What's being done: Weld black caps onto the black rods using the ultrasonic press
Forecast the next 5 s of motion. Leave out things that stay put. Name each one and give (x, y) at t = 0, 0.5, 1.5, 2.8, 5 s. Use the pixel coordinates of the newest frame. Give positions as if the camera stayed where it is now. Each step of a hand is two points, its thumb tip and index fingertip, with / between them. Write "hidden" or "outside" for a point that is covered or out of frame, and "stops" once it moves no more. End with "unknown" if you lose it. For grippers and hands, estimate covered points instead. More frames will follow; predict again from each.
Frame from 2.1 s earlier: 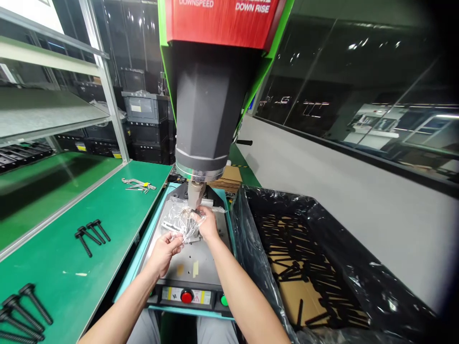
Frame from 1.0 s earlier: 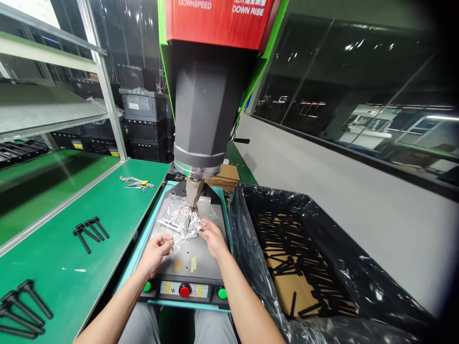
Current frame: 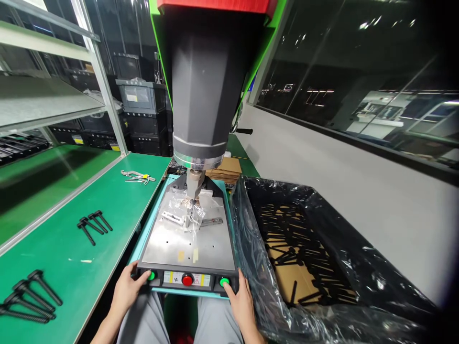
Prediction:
black rod with cap: hidden hidden (190, 214) (206, 273) hidden
left hand: (149, 271)/(141, 262) (144, 269)/(138, 262) (182, 227)/(179, 228) (176, 233)/(174, 235) unknown
right hand: (227, 281)/(236, 268) (228, 284)/(234, 269) (205, 222)/(204, 217) (207, 244)/(208, 242) unknown

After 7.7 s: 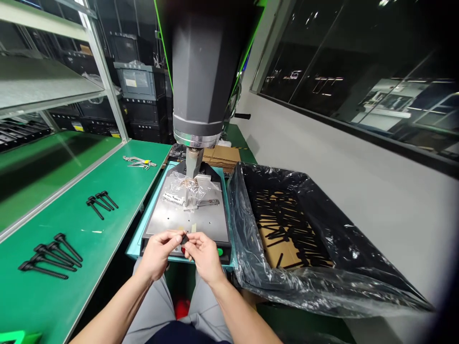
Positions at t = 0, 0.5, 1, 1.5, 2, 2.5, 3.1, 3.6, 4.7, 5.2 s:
clear plastic film: (189, 191) (189, 191) (189, 191) (182, 190) (180, 187) (180, 188) (183, 190) (183, 190) stops
black rod with cap: (191, 250) (200, 257) (205, 220) (192, 198) (190, 191) stops
left hand: (182, 237)/(183, 238) (192, 242)/(193, 231) (183, 210)/(183, 212) (182, 209)/(178, 209) (181, 199)/(178, 198) (182, 200)/(178, 200) (183, 205)/(179, 204) (181, 207)/(177, 207) (153, 240)/(147, 229) (154, 241)/(147, 229)
right hand: (185, 242)/(187, 238) (193, 237)/(190, 229) (207, 201)/(208, 202) (193, 194)/(195, 188) (190, 183)/(193, 179) (191, 182)/(191, 177) (200, 179)/(199, 182) (200, 184)/(201, 189) (222, 249)/(231, 238) (223, 250)/(231, 238)

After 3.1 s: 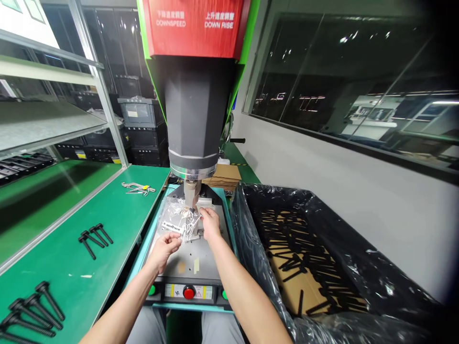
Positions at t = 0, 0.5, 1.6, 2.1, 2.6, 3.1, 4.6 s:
black rod with cap: (191, 223) (188, 224) (188, 224) (188, 224) (188, 224) (188, 224) (196, 269)
left hand: (182, 240)/(178, 237) (180, 243)/(176, 242) (150, 284)/(143, 269) (151, 286)/(143, 269) (166, 263)/(165, 259) (185, 239)/(185, 238) (188, 270)/(186, 265)
right hand: (199, 208)/(199, 211) (200, 215)/(201, 219) (231, 292)/(239, 275) (231, 293)/(239, 275) (231, 272)/(234, 263) (200, 224)/(200, 216) (197, 246)/(200, 244)

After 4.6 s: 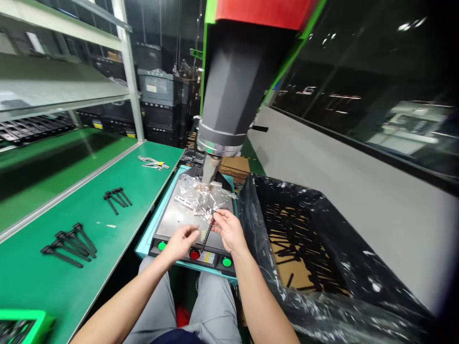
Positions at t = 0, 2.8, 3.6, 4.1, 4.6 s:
black rod with cap: hidden outside (217, 275) (229, 267) (228, 206)
left hand: (201, 232)/(198, 229) (192, 261)/(191, 256) (209, 258)/(206, 252) (212, 240)/(211, 230) (183, 190)/(186, 194)
right hand: (213, 213)/(214, 214) outside (209, 261)/(212, 262) (224, 242)/(225, 235) (230, 184)/(237, 192)

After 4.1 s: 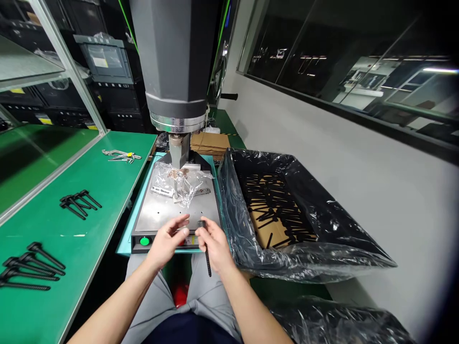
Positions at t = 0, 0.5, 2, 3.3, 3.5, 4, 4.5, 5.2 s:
black rod with cap: (207, 250) (205, 188) (180, 213) (180, 185) (180, 185) (177, 187) stops
left hand: (188, 228)/(188, 216) (155, 180)/(160, 184) (182, 185)/(171, 172) (180, 184)/(167, 171) (181, 185)/(167, 172) (181, 189)/(164, 177) (173, 199)/(163, 192) (142, 238)/(136, 230)
right hand: (201, 226)/(203, 218) (204, 165)/(213, 171) (176, 198)/(177, 194) (177, 172)/(179, 170) (181, 176)/(184, 168) (186, 195)/(190, 183) (202, 212)/(203, 204) (214, 237)/(225, 226)

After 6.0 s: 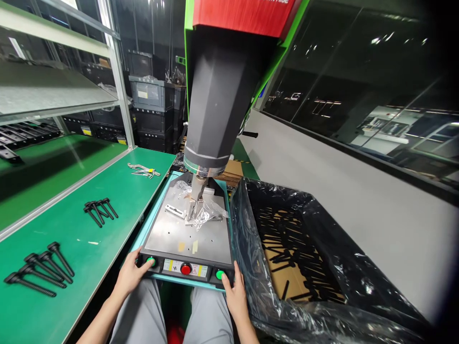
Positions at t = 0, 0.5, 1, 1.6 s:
right hand: (226, 275)/(233, 262) (217, 252)/(217, 245) (202, 216)/(201, 206) (196, 196)/(196, 193)

